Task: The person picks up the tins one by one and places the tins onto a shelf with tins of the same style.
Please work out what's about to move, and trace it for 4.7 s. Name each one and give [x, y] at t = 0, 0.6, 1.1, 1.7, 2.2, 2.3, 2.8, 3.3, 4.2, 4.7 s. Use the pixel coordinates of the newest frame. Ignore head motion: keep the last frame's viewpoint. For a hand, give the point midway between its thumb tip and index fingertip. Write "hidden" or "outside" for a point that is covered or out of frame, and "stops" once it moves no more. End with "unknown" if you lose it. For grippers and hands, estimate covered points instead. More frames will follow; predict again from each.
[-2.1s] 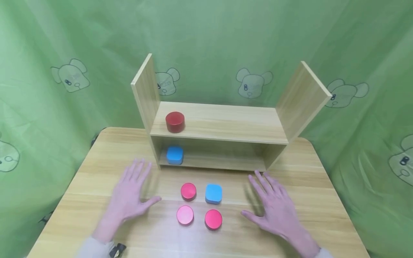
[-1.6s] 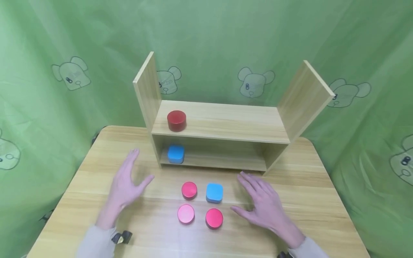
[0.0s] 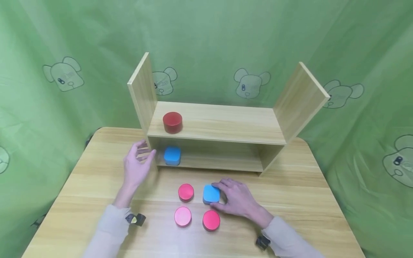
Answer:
blue square tin: [211, 194] [210, 195] [209, 193] [204, 185] [198, 177] [197, 175] [193, 166] [192, 160] stops
right hand: [222, 193] [221, 194] [220, 192] [215, 184] [209, 176] [209, 175] [206, 165] [204, 160] [204, 158] [210, 165]

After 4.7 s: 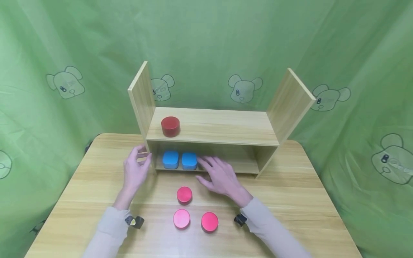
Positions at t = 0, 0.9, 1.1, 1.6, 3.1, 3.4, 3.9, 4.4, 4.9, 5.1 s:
red round tin: [210, 222] [210, 222] [210, 222] [210, 222] [209, 220] [209, 214] [206, 205] [204, 188] [200, 172] [198, 167]
right hand: [207, 167] [217, 196] [218, 203] [219, 218] [220, 219] [220, 214] [217, 204] [215, 187] [211, 172] [209, 167]

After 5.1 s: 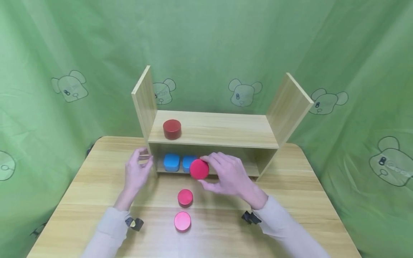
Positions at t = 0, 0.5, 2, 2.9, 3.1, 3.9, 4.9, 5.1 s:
red round tin: [199, 169] [196, 156] [195, 131] stops
right hand: [210, 169] [207, 156] [206, 132] [206, 128] [206, 126] [214, 146] [211, 193] [208, 200]

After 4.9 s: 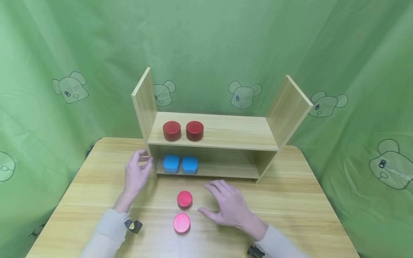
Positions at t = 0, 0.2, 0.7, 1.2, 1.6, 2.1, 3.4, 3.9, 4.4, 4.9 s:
red round tin: [181, 224] [181, 224] [181, 224] [181, 224] [182, 224] [181, 224] [193, 221] [201, 212] [205, 196] [213, 175]
right hand: [210, 194] [207, 201] [201, 213] [193, 220] [192, 222] [191, 223] [202, 219] [210, 210] [215, 195] [223, 175]

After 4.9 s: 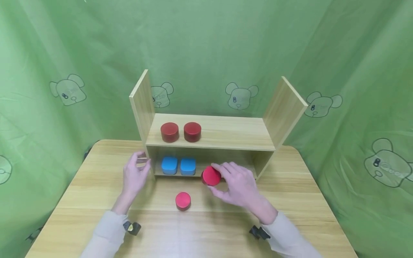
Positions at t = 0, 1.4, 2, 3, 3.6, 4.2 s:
red round tin: [211, 176] [215, 138] [215, 134] stops
right hand: [221, 175] [225, 137] [224, 132] [224, 129] [229, 135] [229, 156]

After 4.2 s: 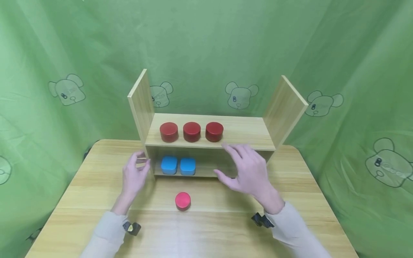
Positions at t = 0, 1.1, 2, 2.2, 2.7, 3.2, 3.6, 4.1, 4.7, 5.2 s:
red round tin: [183, 201] [183, 201] [183, 201] [183, 201] [182, 201] [185, 203] [190, 204] [197, 200] [207, 193] [217, 181]
right hand: [228, 156] [205, 193] [195, 198] [193, 199] [193, 200] [195, 202] [200, 203] [207, 199] [217, 193] [227, 180]

